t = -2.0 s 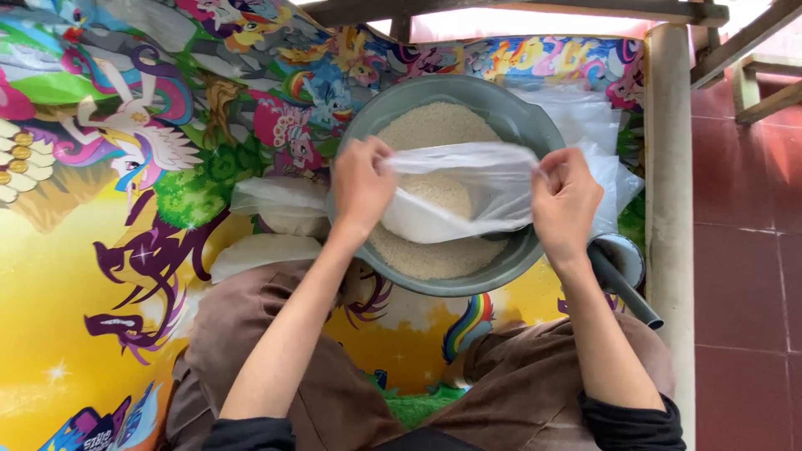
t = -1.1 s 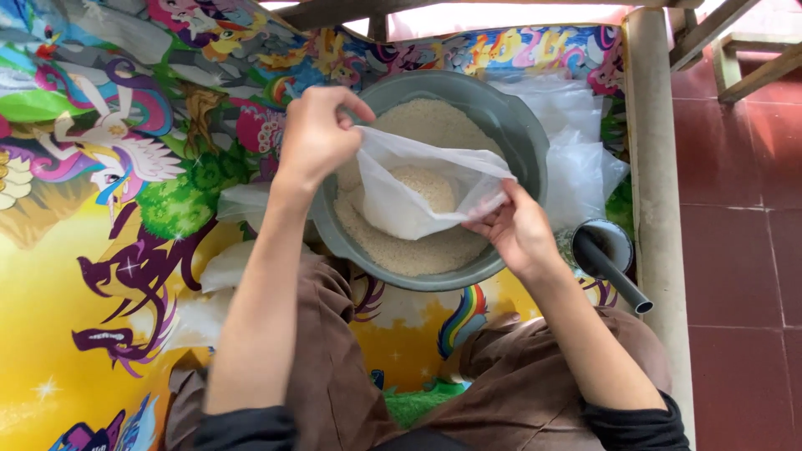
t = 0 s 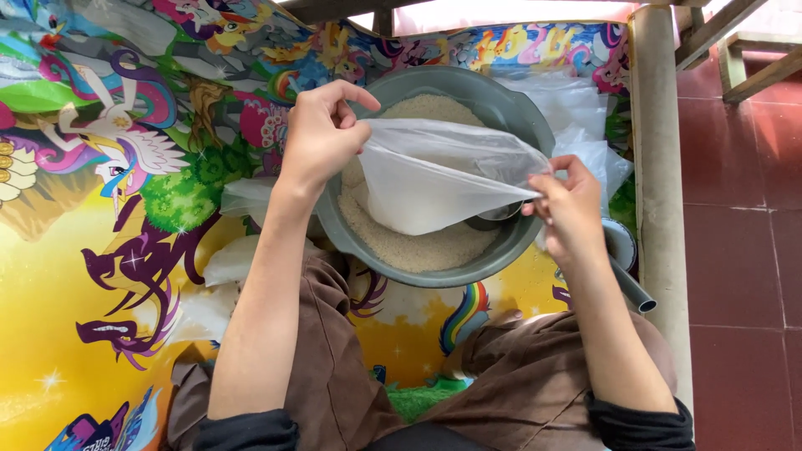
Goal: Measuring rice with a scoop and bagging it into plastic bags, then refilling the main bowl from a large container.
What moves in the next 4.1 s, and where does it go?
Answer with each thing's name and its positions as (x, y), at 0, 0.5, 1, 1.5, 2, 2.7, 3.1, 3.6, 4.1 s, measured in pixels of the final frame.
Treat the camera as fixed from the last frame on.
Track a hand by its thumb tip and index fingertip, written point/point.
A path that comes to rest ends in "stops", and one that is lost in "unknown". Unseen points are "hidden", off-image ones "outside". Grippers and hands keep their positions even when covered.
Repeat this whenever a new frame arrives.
translucent plastic bag of rice: (432, 178) (431, 183) (434, 194) (438, 185) (434, 208) (428, 215) (429, 209) (426, 213) (425, 215)
left hand: (359, 134)/(375, 111) (361, 137)/(378, 112) (320, 156)/(328, 119) (400, 181)/(393, 190) (374, 185)/(370, 204) (413, 217)/(428, 191) (410, 217)/(415, 223) (384, 197)/(387, 198) (376, 192)/(369, 165)
right hand: (535, 177)/(547, 171) (555, 179)/(571, 172) (516, 217)/(517, 204) (486, 180)/(477, 190) (489, 189)/(497, 203) (446, 237)/(445, 185) (454, 217)/(444, 210) (472, 207)/(475, 203) (479, 212)/(488, 205)

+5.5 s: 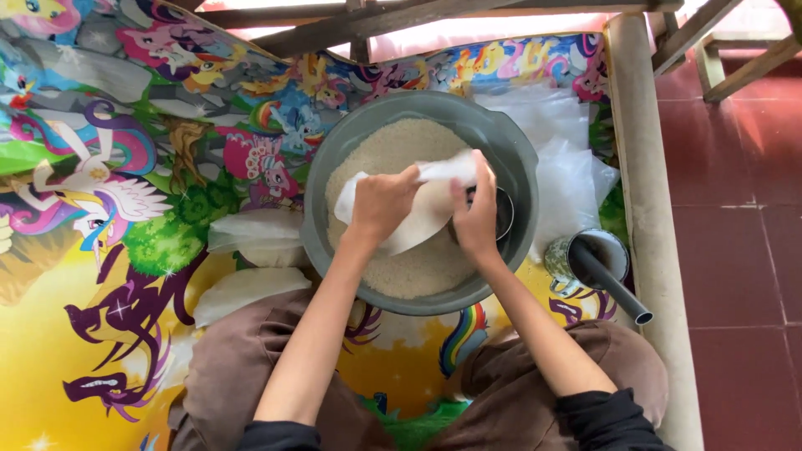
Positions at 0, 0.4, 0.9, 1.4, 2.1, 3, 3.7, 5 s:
translucent plastic bag of rice: (417, 210) (451, 200) (423, 177) (370, 172) (304, 176) (137, 348) (197, 313) (213, 298)
steel measuring cup: (497, 213) (497, 213) (497, 213) (497, 213) (497, 213) (497, 213) (497, 213) (509, 244)
left hand: (417, 177)/(409, 187) (449, 162)/(440, 181) (386, 111)/(404, 154) (315, 116)/(344, 155) (237, 124)/(272, 138) (169, 287)/(178, 281) (252, 287)/(251, 293) (422, 223)/(407, 194)
right hand: (452, 180)/(475, 153) (496, 136)/(469, 138) (444, 171)/(407, 196) (420, 202)/(397, 248) (378, 174)/(362, 198) (203, 284)/(243, 277) (274, 313)/(255, 275) (477, 235)/(495, 226)

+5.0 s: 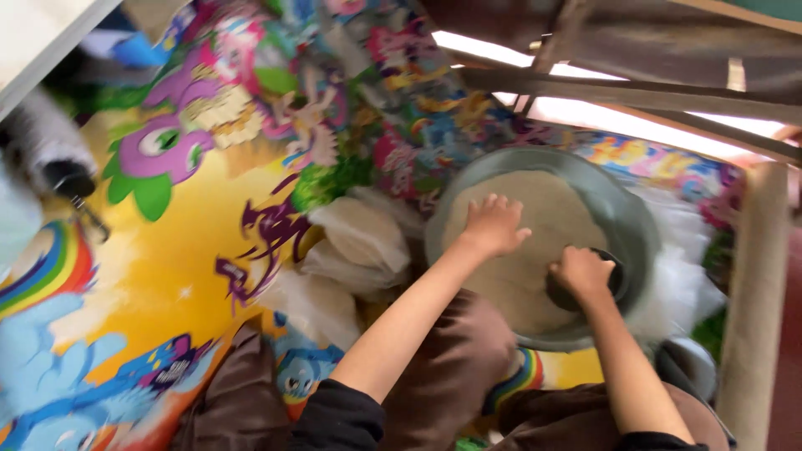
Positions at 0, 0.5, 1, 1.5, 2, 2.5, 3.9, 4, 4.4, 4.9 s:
steel measuring cup: (586, 279) (549, 251) (549, 249) (476, 237) (460, 237) (470, 242) (539, 145) (541, 145) (489, 124) (474, 124)
green and white enamel mug: (683, 370) (683, 370) (683, 370) (683, 370) (683, 370) (683, 370) (668, 230) (604, 211) (546, 216) (495, 191)
dark gray pipe: (680, 359) (680, 359) (680, 359) (680, 359) (633, 337) (654, 292) (629, 268) stops
left hand: (526, 231)/(515, 207) (535, 242)/(530, 227) (526, 252)/(493, 229) (446, 243)/(437, 227) (435, 239)/(426, 233) (447, 245)/(437, 238) (485, 145)/(490, 127) (488, 143)/(498, 118) (440, 133)/(446, 102) (426, 127)/(435, 105)
right hand: (553, 268)/(570, 267) (540, 274)/(539, 277) (528, 283)/(526, 289) (628, 284)/(649, 278) (630, 358)/(629, 367) (647, 309)/(664, 318) (611, 235)/(628, 260) (565, 222)/(572, 235) (512, 227)/(516, 228) (465, 218)/(465, 215)

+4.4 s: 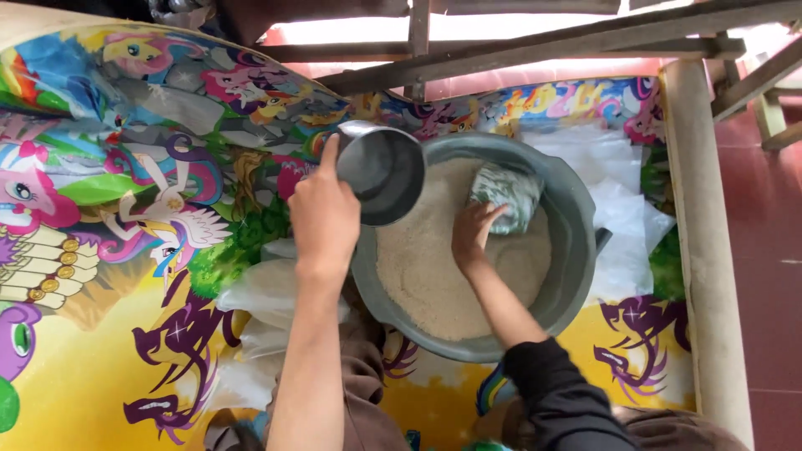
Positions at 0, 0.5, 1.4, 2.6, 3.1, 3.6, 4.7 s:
steel measuring cup: (378, 174) (368, 176) (384, 179) (397, 188) (408, 190) (408, 188) (418, 199)
green and white enamel mug: (505, 198) (440, 185) (403, 229) (486, 282) (509, 175) (493, 185) (509, 218)
left hand: (335, 183)/(334, 139) (318, 179)/(323, 144) (330, 178)/(337, 144) (347, 180)/(355, 146) (358, 179)/(366, 153) (358, 176)/(365, 152) (367, 184)/(376, 160)
right hand: (474, 216)/(478, 216) (420, 222)/(420, 217) (436, 223)/(439, 217) (556, 293)/(541, 280) (531, 217)/(541, 219) (521, 207)/(529, 211) (524, 230)/(545, 227)

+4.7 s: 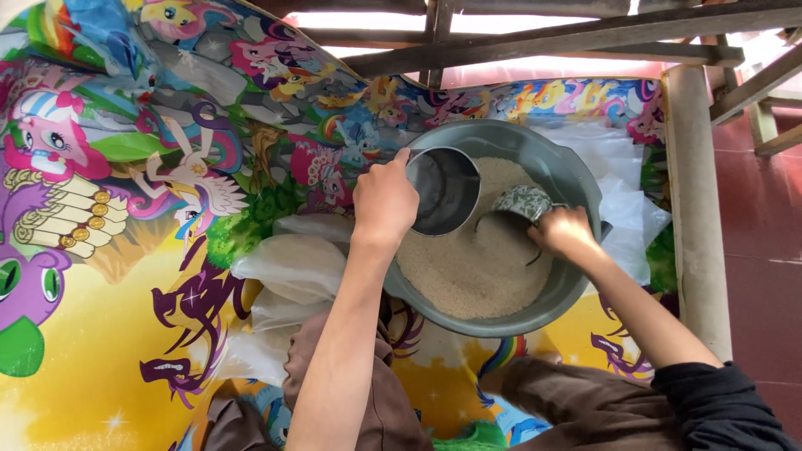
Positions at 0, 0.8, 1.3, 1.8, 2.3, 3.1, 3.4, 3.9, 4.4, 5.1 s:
steel measuring cup: (440, 190) (443, 243) (448, 252) (453, 255) (462, 252) stops
green and white enamel mug: (520, 215) (571, 220) (594, 206) (590, 202) (553, 174) (507, 156) (505, 145) (505, 130) (516, 124) (518, 123)
left hand: (393, 174)/(401, 153) (418, 240)/(414, 230) (425, 259)/(418, 242) (442, 241)/(414, 231) (511, 163)/(515, 190) (479, 117)/(483, 135) (470, 115)/(471, 125) (475, 122)/(465, 108) (492, 133)/(476, 87) (493, 133)/(477, 86)
right hand: (530, 230)/(550, 229) (604, 217)/(607, 232) (627, 213)/(627, 229) (622, 206)/(623, 228) (600, 199)/(605, 225) (539, 193)/(560, 210) (527, 213)/(558, 207) (530, 208)/(561, 192) (538, 204)/(565, 177) (540, 204)/(569, 177)

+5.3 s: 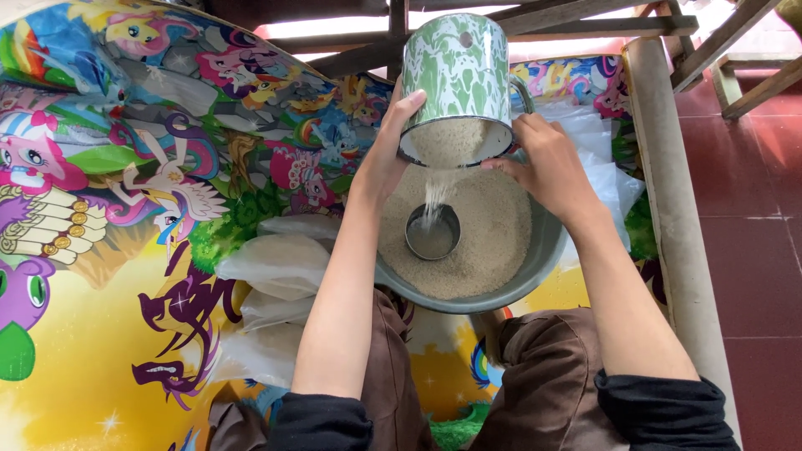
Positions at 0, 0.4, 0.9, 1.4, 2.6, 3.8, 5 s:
left hand: (425, 100)/(415, 63) (425, 100)/(416, 61) (425, 100)/(416, 58) (427, 98)/(415, 58) (427, 96)/(411, 53) (425, 95)/(408, 49) (427, 97)/(409, 45)

